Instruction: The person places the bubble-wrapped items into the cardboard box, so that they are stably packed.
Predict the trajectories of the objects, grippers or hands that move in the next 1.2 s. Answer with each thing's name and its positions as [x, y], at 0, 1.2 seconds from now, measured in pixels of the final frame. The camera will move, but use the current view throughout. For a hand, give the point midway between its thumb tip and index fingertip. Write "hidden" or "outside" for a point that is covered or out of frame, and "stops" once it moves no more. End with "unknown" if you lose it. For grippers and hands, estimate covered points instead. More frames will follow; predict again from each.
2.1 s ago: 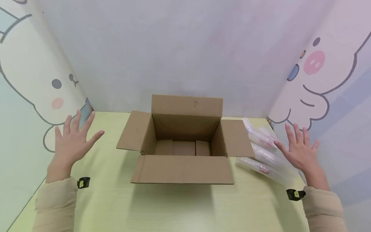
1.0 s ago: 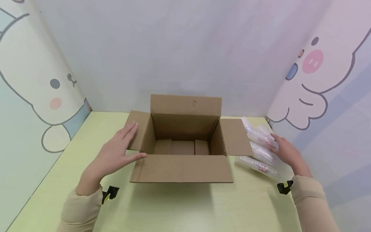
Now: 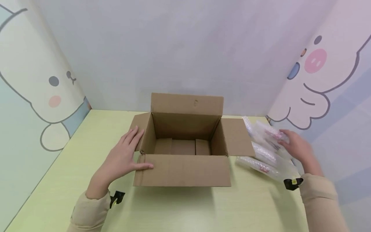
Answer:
bubble-wrapped roll with pink contents: [274, 134] [223, 108]
right hand: [282, 137] [236, 111]

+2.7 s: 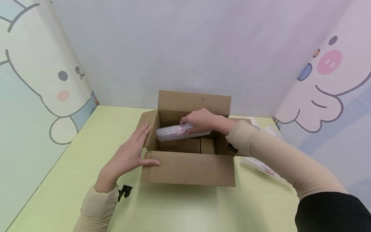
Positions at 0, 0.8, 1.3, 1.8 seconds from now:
bubble-wrapped roll with pink contents: [182, 131] [184, 139] [186, 142] [187, 142]
right hand: [183, 130] [181, 138] [186, 140] [184, 135]

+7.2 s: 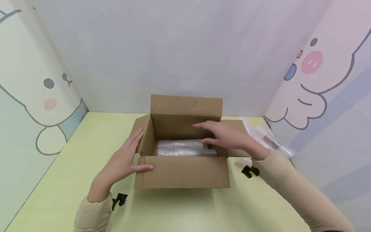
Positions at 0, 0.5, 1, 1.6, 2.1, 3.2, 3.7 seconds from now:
bubble-wrapped roll with red mark: [261, 168] [261, 168] [261, 168] [261, 168] [267, 171] [281, 130] [247, 116]
right hand: [198, 135] [246, 119] [262, 142] [262, 164] [262, 168] [277, 132] [246, 118]

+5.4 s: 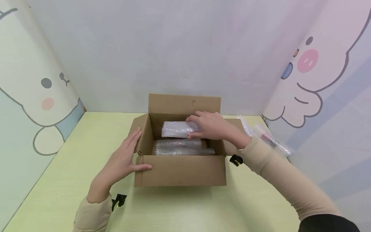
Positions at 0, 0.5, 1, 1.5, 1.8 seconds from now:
bubble-wrapped roll with red mark: [187, 130] [179, 133] [178, 137] [180, 139] [180, 139]
right hand: [187, 131] [175, 133] [171, 137] [172, 139] [173, 131]

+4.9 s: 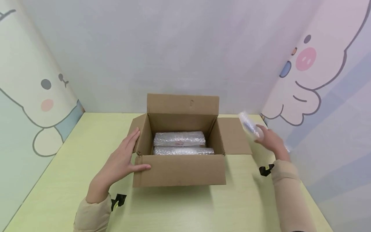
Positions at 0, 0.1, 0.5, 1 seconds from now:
bubble-wrapped roll with blue contents: [252, 126] [252, 121] [254, 104] [230, 104]
right hand: [258, 133] [261, 129] [264, 112] [242, 112]

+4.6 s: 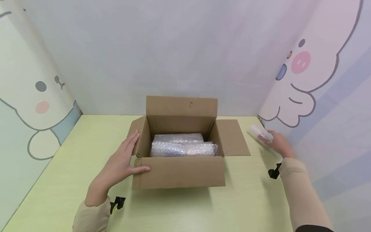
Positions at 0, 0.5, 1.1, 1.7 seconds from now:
bubble-wrapped red and black item: [267, 139] [267, 139] [266, 121] [246, 103]
right hand: [269, 136] [271, 142] [273, 125] [258, 110]

